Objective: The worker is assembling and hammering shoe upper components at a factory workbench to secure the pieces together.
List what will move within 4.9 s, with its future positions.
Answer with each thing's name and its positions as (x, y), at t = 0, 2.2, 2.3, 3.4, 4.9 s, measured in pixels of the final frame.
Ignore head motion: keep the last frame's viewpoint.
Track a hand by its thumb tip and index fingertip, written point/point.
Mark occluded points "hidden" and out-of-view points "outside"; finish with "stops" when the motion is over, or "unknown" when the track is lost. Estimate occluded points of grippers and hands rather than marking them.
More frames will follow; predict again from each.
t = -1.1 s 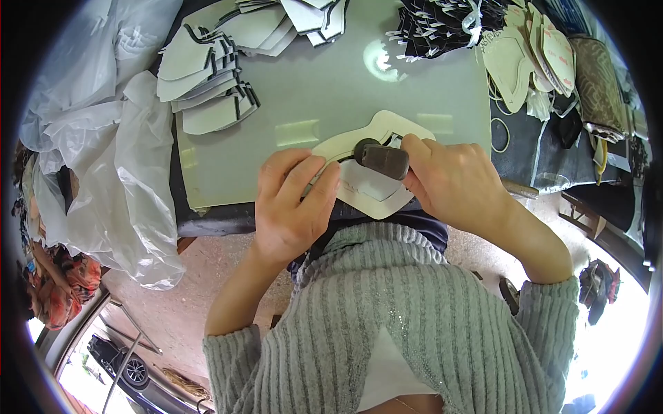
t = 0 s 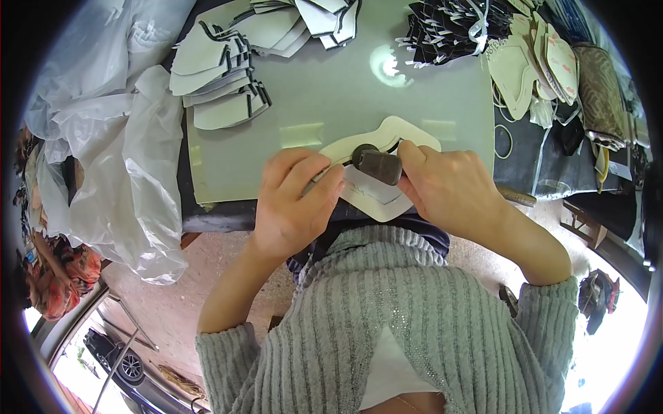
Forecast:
wooden-handled metal hammer: (386, 168) (428, 129) (429, 128) (433, 121) (465, 117)
white shoe piece with black trim: (368, 186) (405, 189) (383, 167) (224, 14) (195, 51)
left hand: (334, 186)/(336, 171) (363, 158)/(360, 151) (327, 129)/(314, 116) (239, 9)/outside (392, 131)/(383, 112)
right hand: (390, 178)/(418, 166) (418, 138)/(413, 150) (420, 138)/(414, 148) (421, 124)/(417, 141) (445, 143)/(452, 131)

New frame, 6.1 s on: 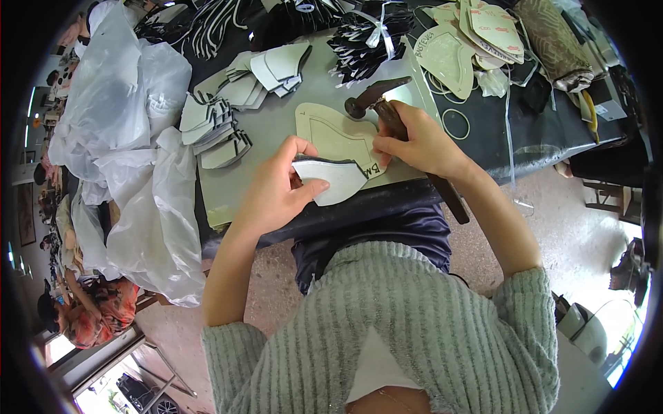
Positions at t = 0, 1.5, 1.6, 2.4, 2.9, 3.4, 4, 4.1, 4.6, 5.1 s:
wooden-handled metal hammer: (387, 114) (364, 122) (362, 123) (363, 124) (361, 124) (361, 121) (355, 122) (355, 122) (346, 119) (342, 118)
cream lettered template board: (340, 141) (334, 153) stops
white shoe piece with black trim: (333, 179) (334, 149) (333, 158) (335, 160) (335, 161) (340, 164) (340, 168) (340, 167) (339, 169) (334, 168)
left hand: (320, 180)/(308, 156) (322, 159)/(312, 124) (322, 167)/(302, 130) (314, 156)/(302, 138) (306, 148)/(304, 139) (334, 145)/(323, 140) (329, 151)/(318, 153) (328, 151)/(318, 153) (328, 149)/(318, 150) (324, 145)/(315, 148)
right hand: (376, 142)/(386, 134) (362, 157)/(377, 132) stops

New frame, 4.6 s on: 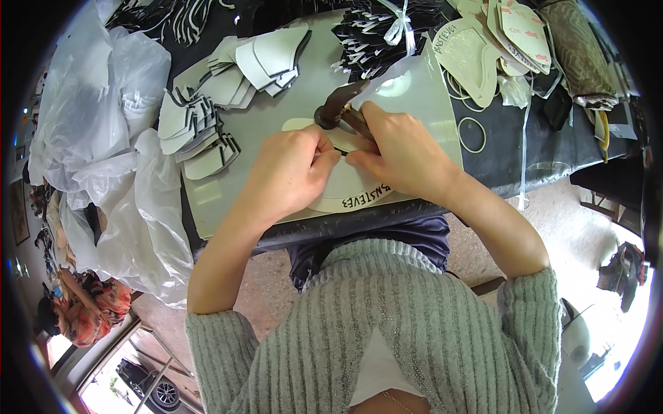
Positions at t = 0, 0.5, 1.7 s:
left hand: (330, 154)/(318, 153) (325, 150)/(315, 151) (317, 141)/(307, 147)

